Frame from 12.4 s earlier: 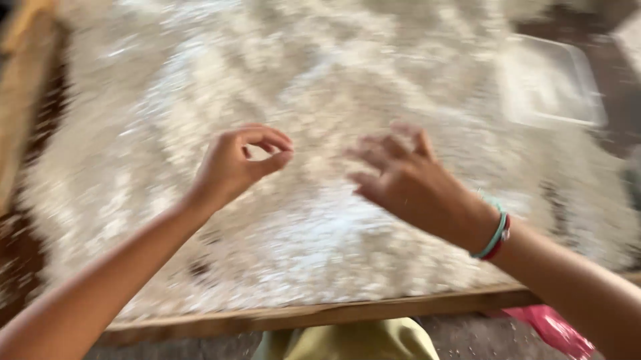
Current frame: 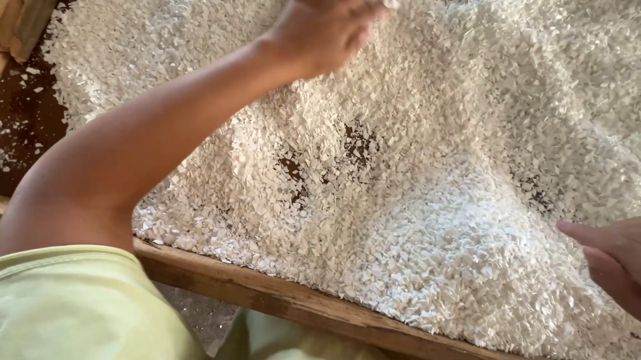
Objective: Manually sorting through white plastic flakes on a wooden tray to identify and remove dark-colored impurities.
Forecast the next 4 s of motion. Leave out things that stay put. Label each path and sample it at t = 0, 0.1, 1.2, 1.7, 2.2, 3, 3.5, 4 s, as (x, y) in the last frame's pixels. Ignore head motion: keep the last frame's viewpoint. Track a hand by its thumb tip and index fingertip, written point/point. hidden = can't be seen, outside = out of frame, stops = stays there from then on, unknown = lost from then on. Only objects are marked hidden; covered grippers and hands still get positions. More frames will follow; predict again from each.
right hand: (587, 251)/(559, 223) (592, 250)/(561, 222) (619, 251)/(580, 218) (622, 239)/(584, 219) (628, 239)/(591, 217) (627, 217)/(593, 204) unknown

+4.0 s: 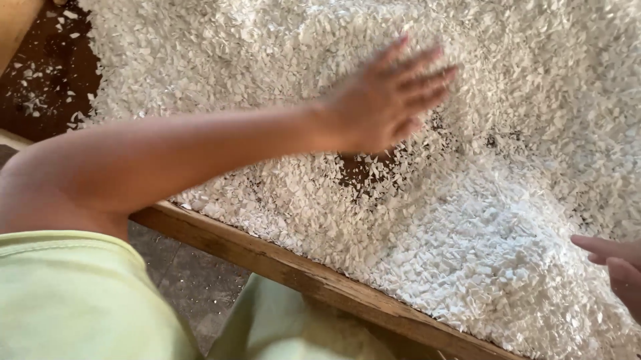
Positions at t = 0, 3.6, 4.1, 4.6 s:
left hand: (433, 128)/(465, 90) (307, 16)/(334, 27) (338, 57)/(354, 69) (341, 77)/(358, 88)
right hand: (616, 256)/(582, 241) (462, 113)/(463, 35) (321, 257)/(292, 182) (414, 150)/(413, 127)

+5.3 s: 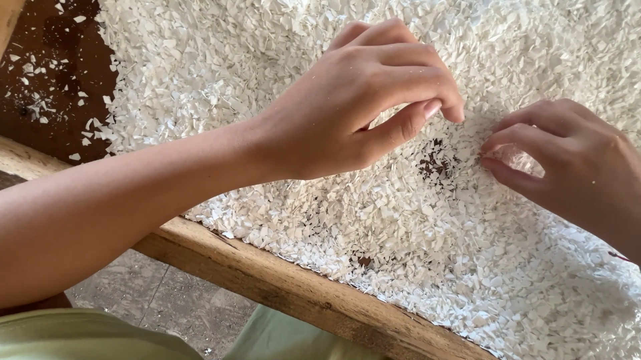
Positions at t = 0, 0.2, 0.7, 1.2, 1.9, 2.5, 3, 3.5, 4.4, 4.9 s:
left hand: (434, 107)/(450, 128) (434, 108)/(449, 128) (436, 104)/(453, 124) (437, 86)/(452, 102) (430, 71)/(449, 84) (430, 46)/(430, 61) (435, 100)/(476, 95) (587, 129)/(607, 111) (580, 144)/(540, 163) (566, 164)/(514, 179)
right hand: (483, 164)/(489, 154) (482, 167)/(488, 153) (485, 165)/(487, 154) (515, 147)/(519, 142) (614, 136)/(614, 163) outside unknown

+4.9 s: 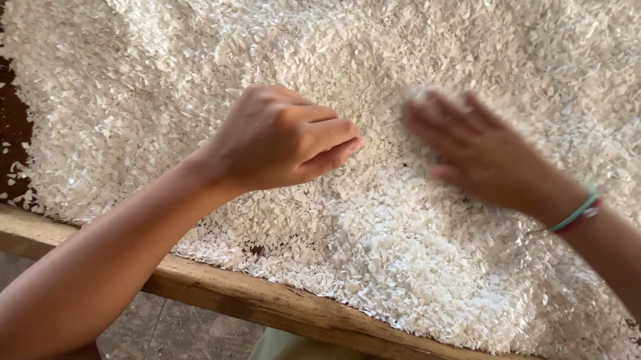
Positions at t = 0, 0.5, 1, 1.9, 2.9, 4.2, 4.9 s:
small pinch of dark-specked plastic flakes: hidden hidden hidden (436, 155) (362, 184) (361, 190) hidden
left hand: (355, 136)/(330, 155) (359, 150)/(333, 165) (361, 156)/(338, 173) (363, 159)/(344, 170) (361, 149)/(407, 174) (367, 156)/(403, 185) unknown
right hand: (426, 176)/(405, 122) (410, 236)/(388, 170) (508, 142)/(497, 127) (452, 162)/(446, 153) (390, 195)/(371, 167) (380, 221)/(380, 195) unknown

